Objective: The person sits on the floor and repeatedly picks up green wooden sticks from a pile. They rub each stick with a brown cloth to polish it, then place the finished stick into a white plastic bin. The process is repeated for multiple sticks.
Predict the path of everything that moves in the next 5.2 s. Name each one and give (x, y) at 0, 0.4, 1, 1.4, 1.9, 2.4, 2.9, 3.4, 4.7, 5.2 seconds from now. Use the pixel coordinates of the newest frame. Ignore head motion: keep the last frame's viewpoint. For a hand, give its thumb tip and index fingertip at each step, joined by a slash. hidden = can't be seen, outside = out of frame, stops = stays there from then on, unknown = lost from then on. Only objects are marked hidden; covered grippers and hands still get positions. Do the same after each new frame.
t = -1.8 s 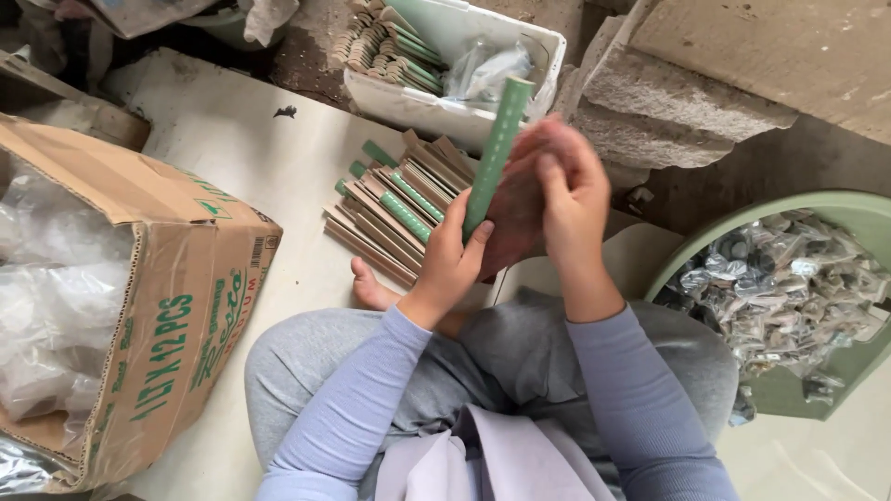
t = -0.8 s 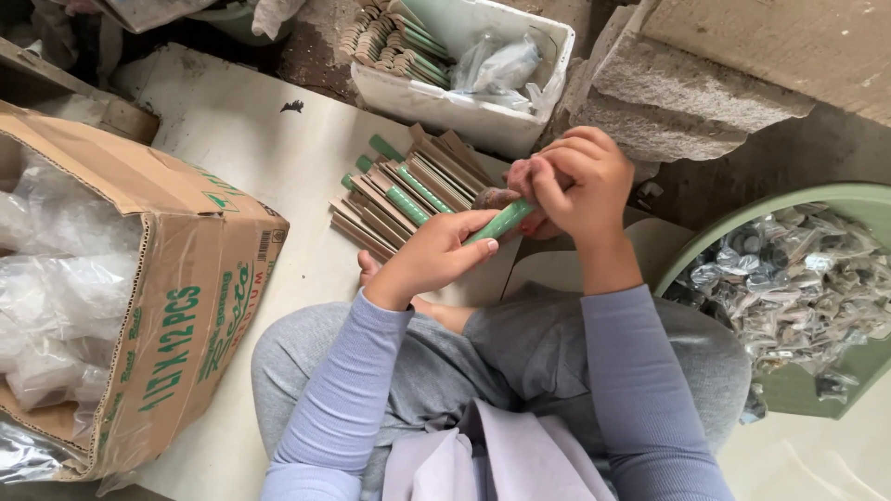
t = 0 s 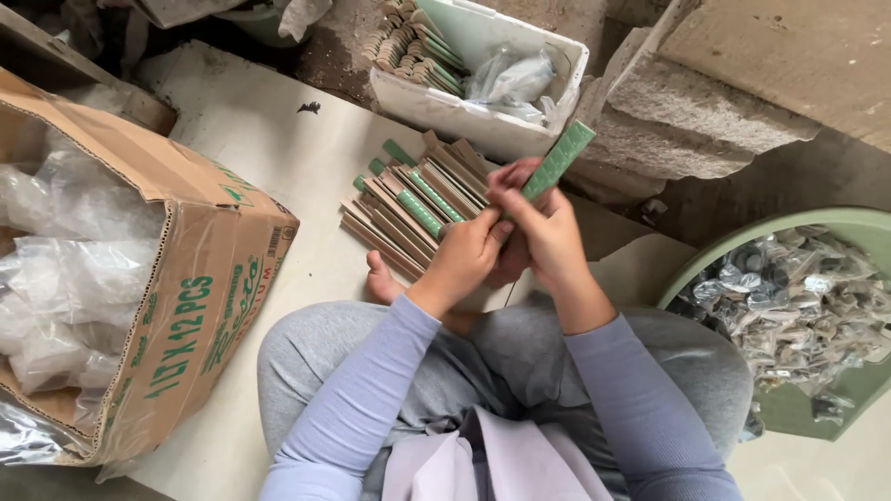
reddish-brown cloth: (510, 230) (499, 269) (501, 280) (507, 228) (528, 198) (514, 232) (503, 257) (489, 258) (495, 264) (479, 260)
green ridged stick with tan back: (537, 184) (496, 237) (417, 184) (419, 40) hidden hidden hidden hidden hidden hidden
green ridged stick with tan back: hidden hidden hidden hidden hidden hidden (432, 192) (465, 183) (425, 177) (465, 195)
left hand: (513, 223)/(502, 230) (450, 218)/(473, 151) (386, 150)/(385, 126) (399, 21)/(381, 13) (442, 45)/(417, 12) (433, 188)/(418, 172) (445, 187)/(429, 166) (471, 164)/(471, 161) (343, 159)/(376, 147) (436, 177)/(462, 173)
right hand: (496, 186)/(498, 175) (465, 262)/(474, 256) (449, 273)/(464, 263) (504, 179)/(506, 178) (553, 156)/(542, 172) (519, 163)/(512, 182) (500, 186)/(500, 190) (487, 209)/(500, 168) (485, 203)/(488, 199) (471, 210)/(482, 186)

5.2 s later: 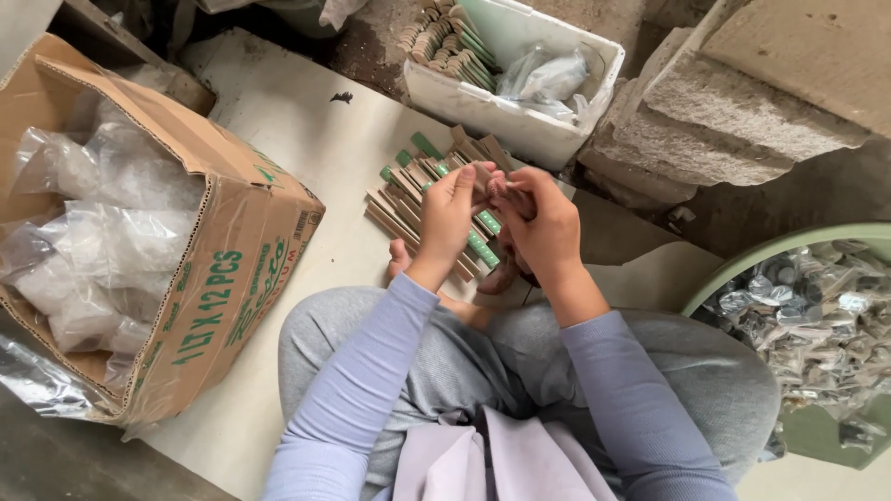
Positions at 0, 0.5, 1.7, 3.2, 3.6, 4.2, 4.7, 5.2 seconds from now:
reddish-brown cloth: (504, 250) (530, 261) (469, 259) (444, 278) (461, 277) (477, 276) (481, 264) (468, 274)
green ridged stick with tan back: (494, 185) (428, 204) (399, 206) (369, 198) (419, 222) (448, 236) (450, 243) (463, 257)
left hand: (466, 165)/(492, 163) (361, 139)/(389, 139) (369, 135)/(394, 132) (297, 141)/(305, 117) (377, 150)/(401, 147) (411, 157)/(443, 161) (406, 157)/(441, 158) (430, 169)/(455, 177)
right hand: (499, 201)/(512, 176) (516, 212)/(513, 189) (402, 300)/(397, 295) (428, 271)/(440, 259) (440, 254)/(447, 253) (453, 242)/(458, 233) (451, 246)/(462, 234) (456, 235)/(461, 226)

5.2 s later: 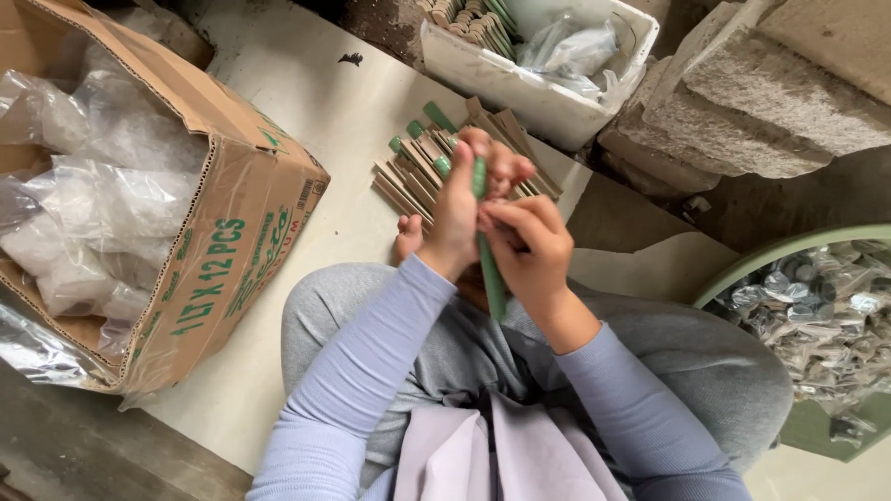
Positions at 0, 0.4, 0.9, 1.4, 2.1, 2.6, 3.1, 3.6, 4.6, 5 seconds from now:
reddish-brown cloth: (490, 257) (465, 268) (468, 263) (519, 246) (473, 252) (478, 264) (487, 244) (539, 224) (547, 190) (514, 213)
green ridged stick with tan back: (486, 239) (436, 184) (447, 200) (496, 236) (393, 168) (455, 207) (456, 205) (502, 100) hidden hidden
left hand: (456, 143)/(482, 152) (400, 108)/(417, 108) (413, 110)/(420, 98) (511, 149)/(532, 144) (320, 94)/(322, 79) (416, 120)/(458, 92) (400, 111)/(457, 101) (450, 63)/(444, 48) (457, 150)/(448, 127) (471, 163)/(459, 148)
right hand: (479, 215)/(486, 206) (462, 239)/(456, 234) (470, 235)/(466, 226) (517, 195)/(519, 187) (458, 245)/(465, 245) (461, 240)/(470, 237) (466, 223)/(471, 211) (586, 135)/(572, 140) (566, 155)/(575, 125) (491, 227)/(501, 195)

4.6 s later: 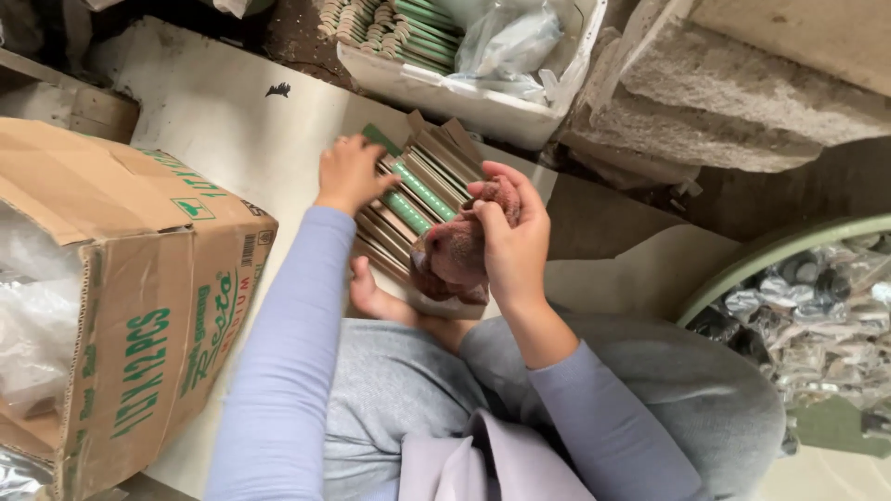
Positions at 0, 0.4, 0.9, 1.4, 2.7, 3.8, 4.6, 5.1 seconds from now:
reddish-brown cloth: (462, 248) (451, 256) (460, 275) (497, 328) (497, 268) (508, 311) (527, 303) (480, 310)
green ridged stick with tan back: (423, 192) (423, 192) (423, 192) (446, 224) (437, 210) (448, 240) (433, 227) (394, 210)
left hand: (397, 179)/(383, 155) (416, 190)/(400, 175) (420, 205)/(423, 206) (430, 225)/(433, 225) (384, 209)/(417, 188) (394, 248)/(447, 232) (310, 241)/(378, 218) (412, 243)/(451, 219)
right hand: (479, 205)/(484, 167) (428, 276)/(433, 239) (419, 314)/(416, 282) (552, 301)/(549, 290) (442, 253)/(437, 216) (503, 227)/(503, 224) (535, 207)/(519, 239) (464, 274)/(458, 267)

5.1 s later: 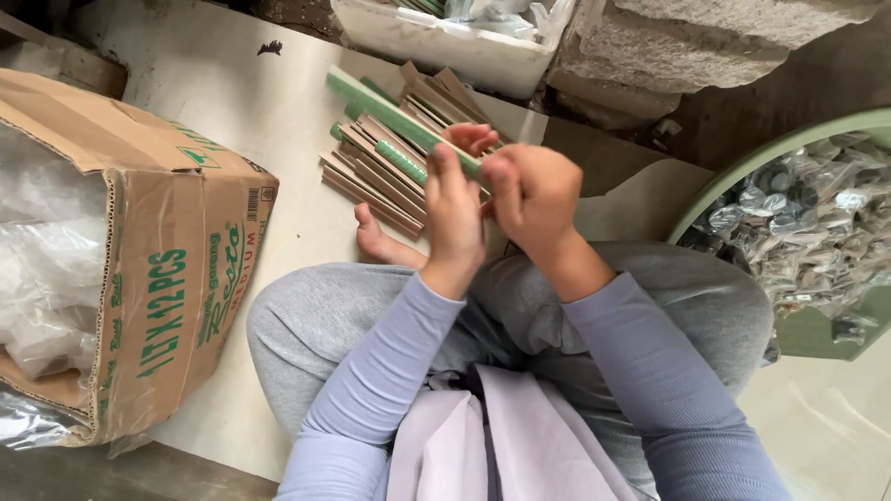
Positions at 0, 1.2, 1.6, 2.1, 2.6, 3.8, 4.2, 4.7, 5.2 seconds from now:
reddish-brown cloth: (504, 202) (549, 181) (594, 123) (534, 171) (581, 149) (506, 196) (561, 155) (593, 154) (519, 183)
green ridged stick with tan back: (411, 128) (518, 156) (548, 162) (522, 145) (542, 166) (468, 109) (544, 174) (521, 190) (498, 175)
left hand: (435, 149)/(468, 128) (503, 162)/(523, 169) (529, 183)/(565, 148) (504, 164)/(532, 142) (524, 177)/(556, 155) (460, 131)/(483, 102) (535, 182)/(551, 172) (537, 198)/(536, 196) (514, 187)/(513, 165)
right hand: (489, 162)/(480, 167) (560, 81)/(561, 98) (671, 77)/(667, 63) (517, 147)/(532, 132) (591, 97)/(609, 70) (483, 205)/(482, 200) (553, 116)/(555, 102) (588, 110)/(609, 90) (498, 165)/(496, 147)

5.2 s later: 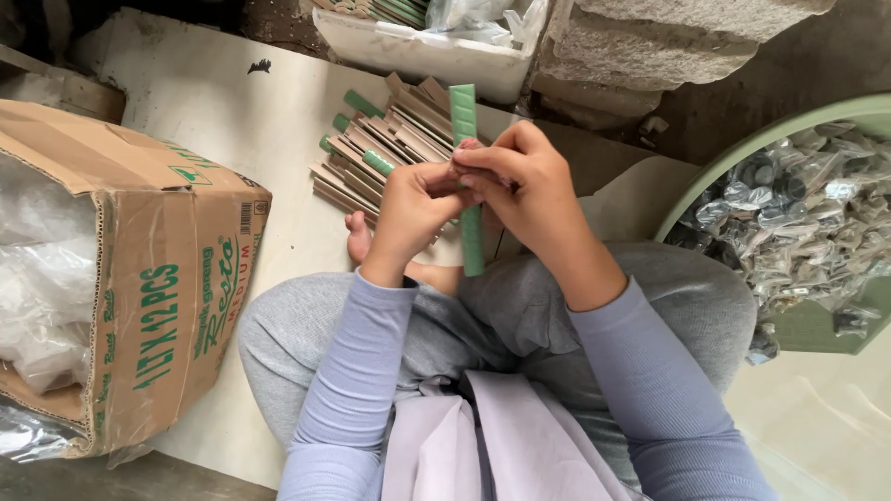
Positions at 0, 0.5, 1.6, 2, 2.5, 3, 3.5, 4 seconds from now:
reddish-brown cloth: (487, 188) (503, 180) (508, 154) (490, 164) (507, 195) (631, 105) (515, 192) (481, 183)
green ridged stick with tan back: (468, 181) (421, 138) hidden hidden hidden hidden hidden hidden
green ridged stick with tan back: hidden hidden hidden hidden hidden (437, 125) (437, 142) (434, 150)
left hand: (486, 192)/(484, 170) (412, 128)/(431, 124) outside (373, 91)/(377, 98) (420, 159)/(395, 140) (396, 92)/(403, 76) (412, 145)/(439, 128) (424, 147)/(429, 132)
right hand: (466, 172)/(461, 154) (448, 221)/(447, 214) (462, 221)/(467, 218) (498, 196)/(489, 190) (518, 169)/(514, 150) (691, 121)/(743, 64) (430, 160)/(427, 148) (444, 160)/(442, 149)

